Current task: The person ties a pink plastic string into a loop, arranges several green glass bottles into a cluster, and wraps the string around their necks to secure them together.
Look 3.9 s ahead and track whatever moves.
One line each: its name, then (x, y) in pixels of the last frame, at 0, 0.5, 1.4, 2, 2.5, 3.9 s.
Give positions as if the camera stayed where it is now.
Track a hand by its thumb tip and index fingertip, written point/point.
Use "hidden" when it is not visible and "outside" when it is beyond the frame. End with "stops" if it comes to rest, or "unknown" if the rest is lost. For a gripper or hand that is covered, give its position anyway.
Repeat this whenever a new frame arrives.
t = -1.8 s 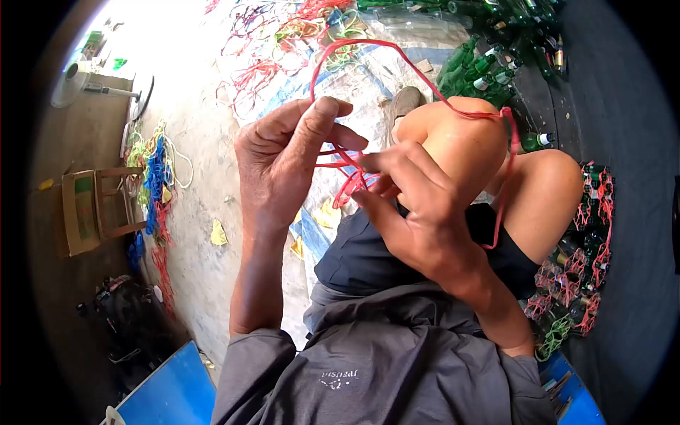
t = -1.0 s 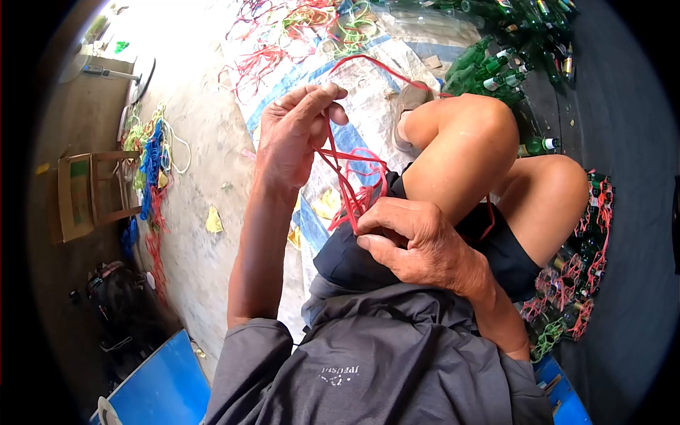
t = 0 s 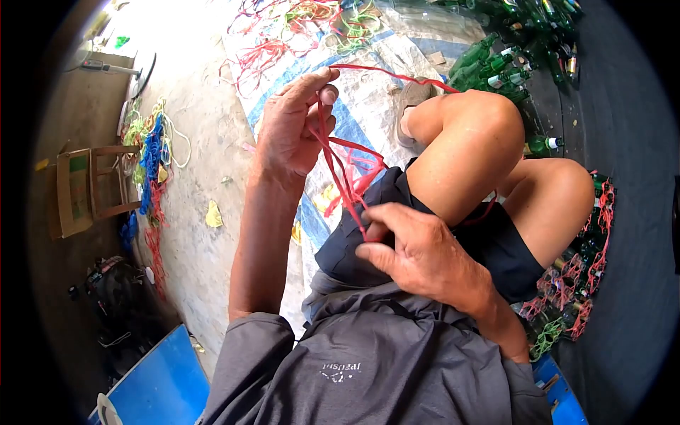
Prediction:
pink plastic string: (342, 181) (340, 178) (359, 172) (376, 180) (376, 187) (464, 174)
left hand: (324, 74)/(335, 73) (329, 75)/(339, 76) (347, 78)/(358, 77) (318, 75)/(334, 78) (333, 74)/(351, 74) (316, 82)/(322, 86)
right hand: (368, 251)/(375, 224) (363, 258)/(368, 252) (389, 241)/(387, 245) (444, 269)/(444, 255) (438, 236)/(446, 233) (627, 345)/(640, 338)

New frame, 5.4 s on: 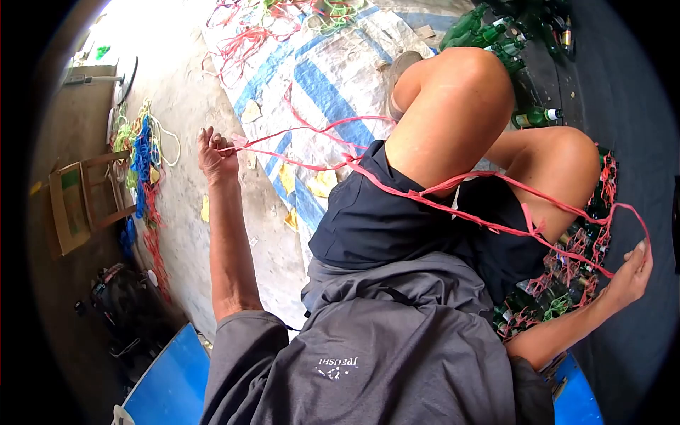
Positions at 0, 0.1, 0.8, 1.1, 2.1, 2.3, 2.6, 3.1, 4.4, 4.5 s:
pink plastic string: (409, 194) (407, 196) (411, 201) (419, 196) (445, 154) (441, 150) (445, 150) (445, 157) (565, 237) (572, 246)
left hand: (201, 128)/(211, 127) (200, 130)/(209, 130) (269, 127)/(266, 118) (348, 170)/(353, 146) (331, 143)/(337, 139) (326, 136)/(331, 129) (321, 133)/(325, 125) (303, 125)/(302, 115) (282, 88)/(285, 73) (292, 81)/(295, 65)
right hand: (641, 243)/(645, 240) (640, 244)/(646, 241) (457, 221)/(459, 204) (472, 212)/(472, 212) (597, 210)/(588, 195) (622, 228)/(613, 201) (648, 264)/(643, 248) (660, 312)/(660, 307) (643, 311)/(645, 301) (642, 307)/(643, 298)

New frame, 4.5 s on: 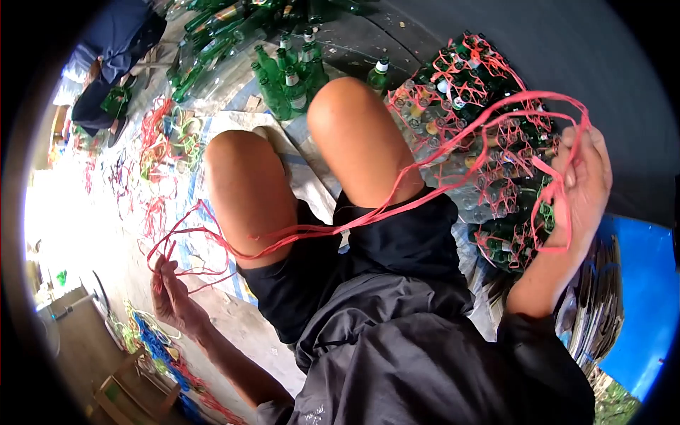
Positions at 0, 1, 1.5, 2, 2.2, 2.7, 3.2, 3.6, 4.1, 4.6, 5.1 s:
pink plastic string: (359, 221) (297, 234) (308, 221) (329, 199) (329, 200) (318, 216) (298, 229) (240, 236) (199, 251) (217, 233) (243, 231)
left hand: (162, 268)/(158, 257) (135, 268)/(135, 263) (131, 283)/(127, 271) (129, 280)/(129, 270) (129, 278)/(132, 271) (133, 270)/(130, 257) (133, 278)/(128, 262) (146, 273)/(136, 253) (185, 260)/(176, 245) (196, 255)/(189, 246) (188, 266)/(180, 258)
right hand: (587, 136)/(578, 127) (506, 163)/(503, 158) (534, 157)/(531, 156) (481, 167)/(475, 163) (437, 191)/(433, 175) (434, 183)/(436, 185) (419, 190)/(421, 172) (353, 213)/(342, 176) (214, 257)/(224, 255) (234, 229)/(235, 234) (501, 120)/(470, 127)

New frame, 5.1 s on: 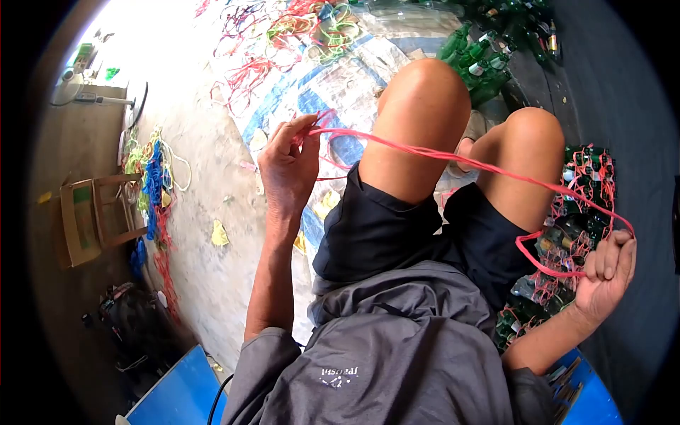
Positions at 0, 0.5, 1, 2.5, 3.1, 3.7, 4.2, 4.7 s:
pink plastic string: (452, 157) (440, 175) (435, 174) (426, 199) (414, 219) (414, 184) (445, 149) (444, 154)
left hand: (313, 132)/(314, 118) (298, 136)/(295, 114) (290, 136)/(285, 109) (294, 124)/(294, 108) (334, 135)/(342, 122) (395, 177)/(402, 162) (319, 134)/(309, 142) (295, 123)/(287, 127)
right hand: (632, 245)/(620, 234) (634, 263)/(627, 252) (627, 265)/(622, 256) (591, 281)/(586, 272) (564, 253)/(569, 241) (444, 201)/(431, 207) (604, 209)/(593, 204) (623, 252)/(617, 259)

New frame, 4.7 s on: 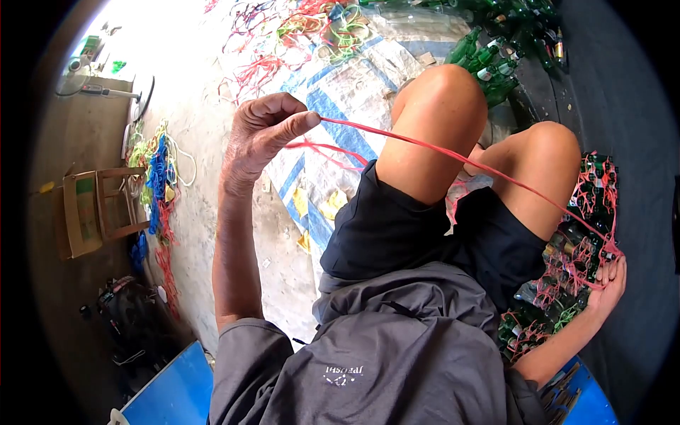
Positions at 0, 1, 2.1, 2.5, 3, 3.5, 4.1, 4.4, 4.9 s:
pink plastic string: (457, 156) (464, 217) (490, 192) (504, 197) (505, 220) (526, 232) (554, 224) (575, 195) (551, 118)
left hand: (314, 119)/(304, 123) (457, 231)/(443, 227) (359, 159)/(349, 162) (351, 163)/(343, 166) (394, 215)/(389, 215) (512, 231)/(515, 226) (480, 185)/(477, 183) (481, 122)/(478, 121) (463, 42)/(452, 46)
right hand: (624, 257)/(618, 263) (451, 238)/(459, 199) (592, 236)/(588, 235) (590, 240)/(583, 243) (572, 251)/(570, 246) (530, 248)/(536, 231) (592, 251)/(580, 254) (614, 240)/(598, 241) (604, 194)/(592, 193)

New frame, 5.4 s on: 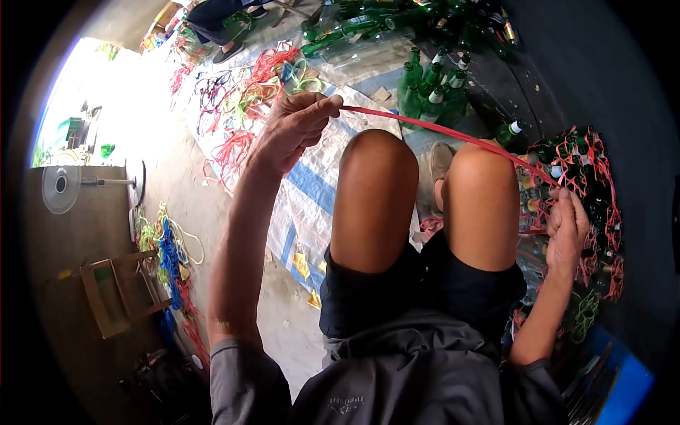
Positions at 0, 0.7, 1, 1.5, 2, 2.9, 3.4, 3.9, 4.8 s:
pink plastic string: (452, 133) (459, 140) (461, 115) (453, 82) (463, 109) (456, 107) (454, 106) (460, 90) (614, 88)
left hand: (336, 98)/(334, 114) (341, 124)/(337, 130) (348, 97)/(349, 104) (356, 70)/(353, 77) (382, 107)/(376, 102) (379, 105)/(376, 104) (380, 103)/(378, 103) (383, 99)/(379, 98) (389, 119)/(384, 114)
right hand: (567, 189)/(553, 195) (562, 188)/(551, 192) (557, 177)/(548, 182) (539, 159)/(532, 168) (534, 162)/(522, 170) (536, 161)/(522, 164) (529, 154)/(516, 162) (532, 142)/(531, 131) unknown

